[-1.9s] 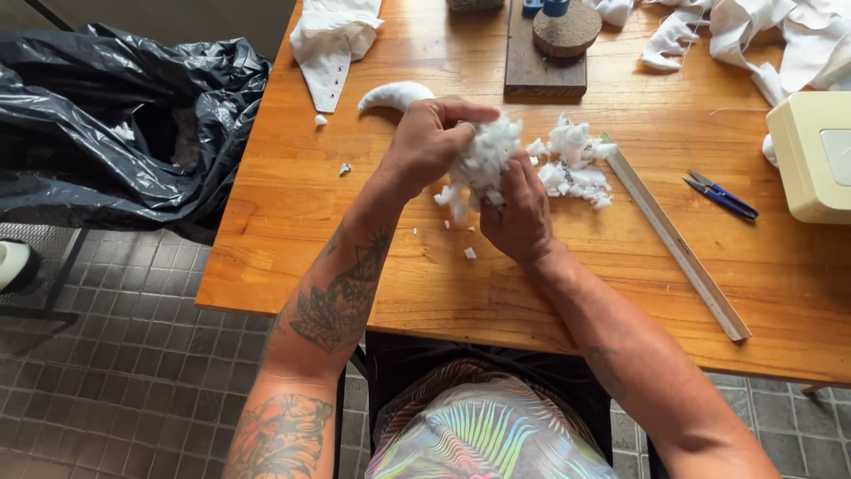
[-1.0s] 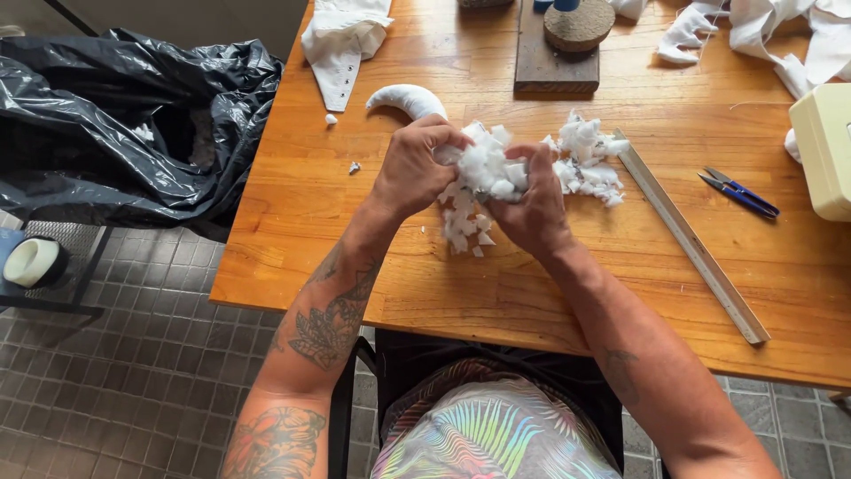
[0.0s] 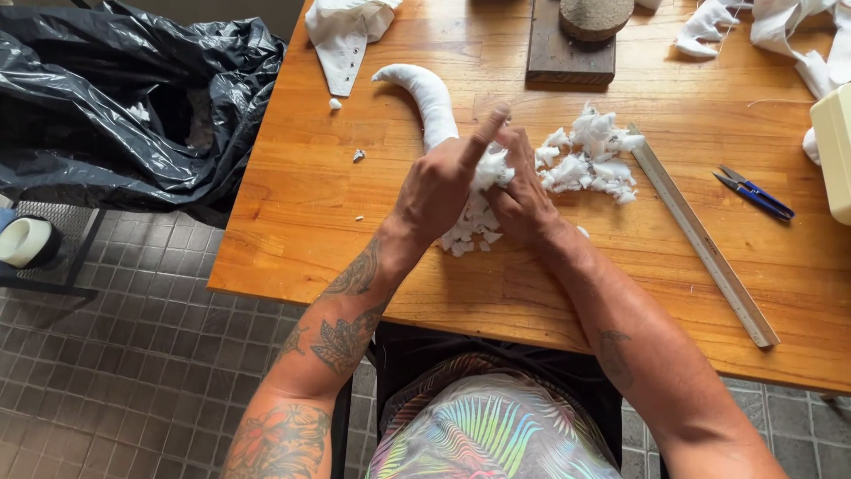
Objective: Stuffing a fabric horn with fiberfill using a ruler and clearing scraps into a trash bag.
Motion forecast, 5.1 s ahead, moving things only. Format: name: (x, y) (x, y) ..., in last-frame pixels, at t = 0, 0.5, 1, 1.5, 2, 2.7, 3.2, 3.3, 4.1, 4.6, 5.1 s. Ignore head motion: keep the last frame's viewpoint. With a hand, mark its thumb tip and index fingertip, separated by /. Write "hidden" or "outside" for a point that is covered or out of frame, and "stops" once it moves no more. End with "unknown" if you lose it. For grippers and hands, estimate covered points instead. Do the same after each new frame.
white fabric horn: (437, 120) (443, 115) (436, 113) (440, 118) (448, 126) (488, 107) (492, 113) (493, 119) (475, 111) (478, 104) (500, 91)
clump of white fiberfill: (489, 169) (482, 171) (485, 171) (480, 177) (483, 182) (472, 207) (491, 173) (498, 190) (455, 228) (456, 217) (513, 181)
left hand: (464, 153)/(499, 106) (489, 186)/(469, 159) (473, 172)/(454, 166) (466, 181)/(449, 184) (492, 213)/(461, 202) (455, 161)/(448, 164) (492, 200)/(481, 174) (488, 196)/(470, 164) (445, 167)/(432, 172) (443, 158)/(428, 161) (502, 130)/(500, 126)
right hand: (489, 184)/(485, 133) (477, 181)/(497, 150) (490, 188)/(513, 146) (489, 175)/(487, 135) (500, 169)/(498, 167) (474, 190)/(492, 185) (501, 167)/(507, 154) (501, 171)/(512, 152) (439, 267)/(449, 192) (458, 245)/(462, 227) (492, 174)/(515, 163)

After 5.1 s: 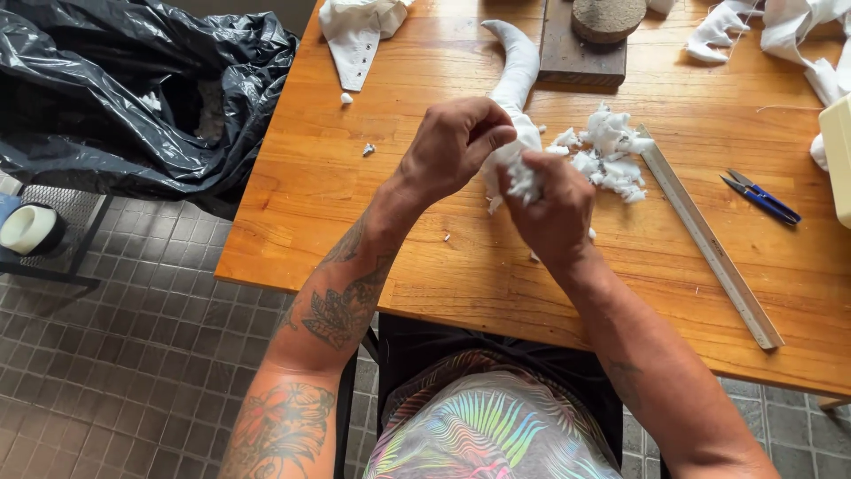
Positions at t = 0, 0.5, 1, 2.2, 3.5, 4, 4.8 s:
white fabric horn: (512, 90) (506, 101) (500, 116) (521, 112) (480, 113) (428, 105) (432, 110)
clump of white fiberfill: (521, 180) (529, 171) (544, 172) hidden (477, 229) hidden hidden
left hand: (513, 129)/(511, 125) (522, 150)/(515, 153) (531, 180)/(523, 180) (522, 215)/(512, 218) (460, 153)/(473, 155) (437, 144)/(439, 131) (455, 187)/(443, 199)
right hand: (501, 172)/(524, 161) (507, 154)/(526, 164) (517, 169)/(541, 165) (533, 158)/(528, 154) (498, 201)/(513, 197) (440, 264)/(457, 198) (471, 183)/(476, 201)

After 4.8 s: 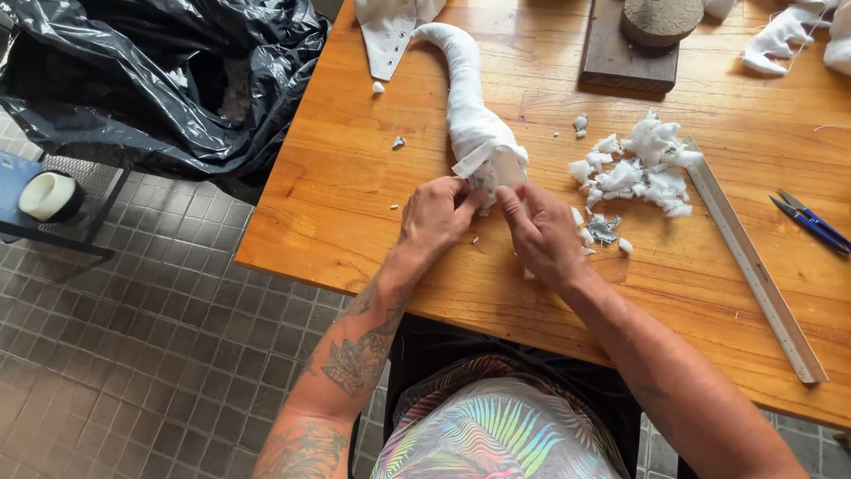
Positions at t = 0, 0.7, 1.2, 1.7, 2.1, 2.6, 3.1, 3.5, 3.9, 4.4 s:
white fabric horn: (468, 109) (459, 122) (458, 124) (508, 115) (516, 121) (525, 117) (534, 127) (527, 112) (540, 123) (531, 123)
left hand: (486, 190)/(470, 201) (478, 205)/(471, 215) (482, 211)/(481, 215) (501, 207)/(490, 214) (493, 197)/(485, 210) (508, 201)/(499, 215) (503, 193)/(490, 197) (528, 209)/(513, 218) (507, 200)/(489, 199) (507, 209)/(502, 213)
right hand: (503, 188)/(506, 206) (502, 188)/(507, 163) (496, 182)/(502, 172) (515, 174)/(523, 139) (509, 192)/(508, 146) (529, 159)/(539, 159) (522, 205)/(540, 143) (552, 163)/(535, 153) (548, 178)/(555, 141) (558, 163)/(540, 159)

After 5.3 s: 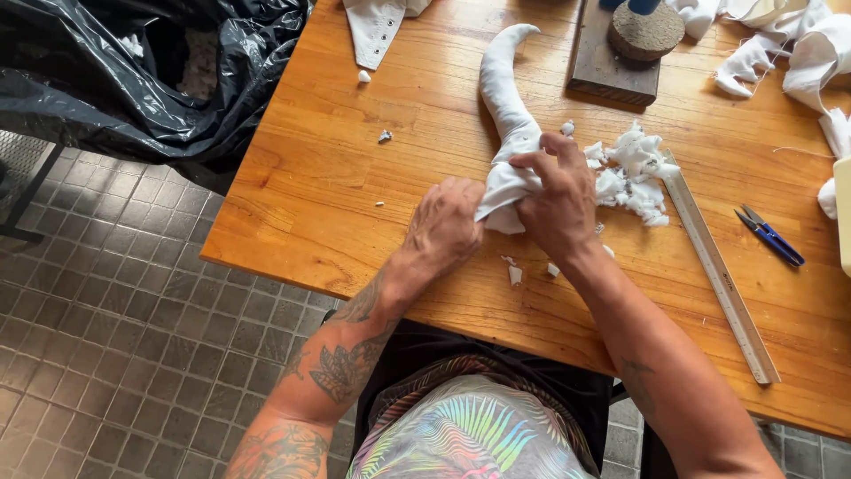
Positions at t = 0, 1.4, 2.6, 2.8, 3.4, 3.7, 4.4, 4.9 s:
white fabric horn: (516, 130) (502, 124) (524, 104) (525, 106) (518, 101) (517, 103) (528, 127) (526, 123)
pile of white fiberfill: (633, 174) (574, 226) (557, 202) (542, 185) (566, 159) (545, 168) (554, 170) (542, 182)
left hand: (479, 209)/(475, 213) (486, 187)/(491, 188) (562, 143)/(560, 144) (565, 151)/(564, 151) (561, 164)/(551, 165) (564, 130)/(560, 136) (574, 200)/(571, 199) (517, 190)/(515, 173)
right hand: (530, 189)/(517, 165) (554, 226)/(546, 205) (546, 216)/(555, 196) (522, 188)/(544, 174) (533, 154)/(572, 155) (537, 181)/(541, 145) (523, 175)/(540, 148) (541, 193)/(560, 162)

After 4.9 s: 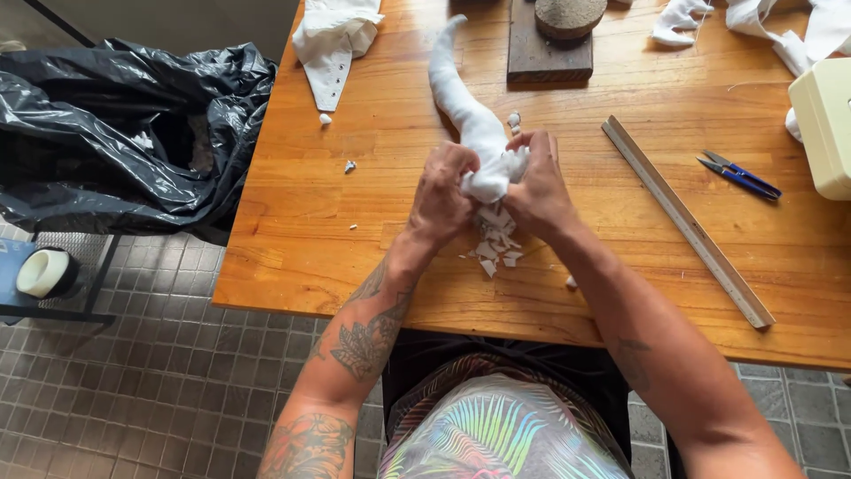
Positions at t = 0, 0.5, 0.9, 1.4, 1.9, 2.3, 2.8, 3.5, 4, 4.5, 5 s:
white fabric horn: (473, 122) (452, 110) (461, 117) (468, 122) (465, 128) (446, 127) (448, 126) (444, 126) (429, 125) (430, 114) (431, 121)
pile of white fiberfill: (503, 173) (468, 183) (483, 193) (484, 199) hidden hidden hidden hidden hidden hidden hidden
small white fabric scraps: (496, 246) (496, 246) (496, 246) (496, 246) (496, 246) (496, 246) (484, 233) (441, 222) hidden hidden hidden
left hand: (482, 185)/(474, 170) (460, 160)/(441, 146) (468, 179)/(466, 159) (483, 193)/(473, 169) (440, 156)/(437, 169) (442, 162)/(436, 171) (438, 190)/(435, 156) (434, 196)/(426, 212) (428, 204)/(426, 206) (438, 208)/(428, 219) (424, 198)/(415, 211)
right hand: (504, 184)/(515, 151) (484, 184)/(478, 176) (485, 164)/(515, 137) (493, 179)/(504, 175) (470, 217)/(479, 214) (489, 208)/(498, 200) (479, 273)/(468, 235) (465, 236)/(451, 227) (429, 189)/(445, 192) (456, 153)/(448, 150) (451, 192)/(454, 161)

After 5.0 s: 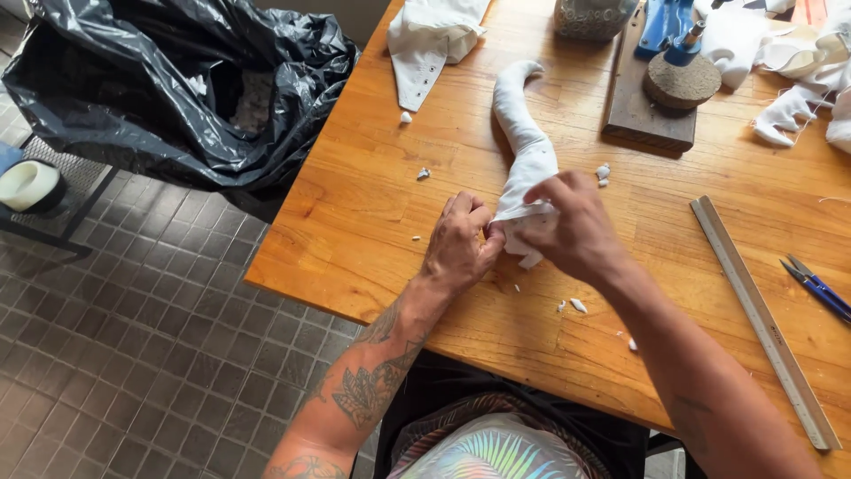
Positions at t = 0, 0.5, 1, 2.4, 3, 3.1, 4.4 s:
leftover bits of white stuffing: (576, 306) (576, 306) (576, 306) (569, 303) (538, 303) (538, 303) (515, 229)
left hand: (496, 226)/(483, 236) (548, 217)/(559, 172) (552, 191)/(552, 183) (515, 289)/(497, 244) (538, 357)/(511, 278) (533, 340)/(513, 292) (502, 209)/(482, 197)
right hand: (522, 226)/(535, 197) (550, 211)/(552, 201) (553, 215)/(555, 214) (552, 340)/(585, 277) (557, 358)/(576, 276) (556, 362)/(563, 270) (498, 259)/(499, 245)

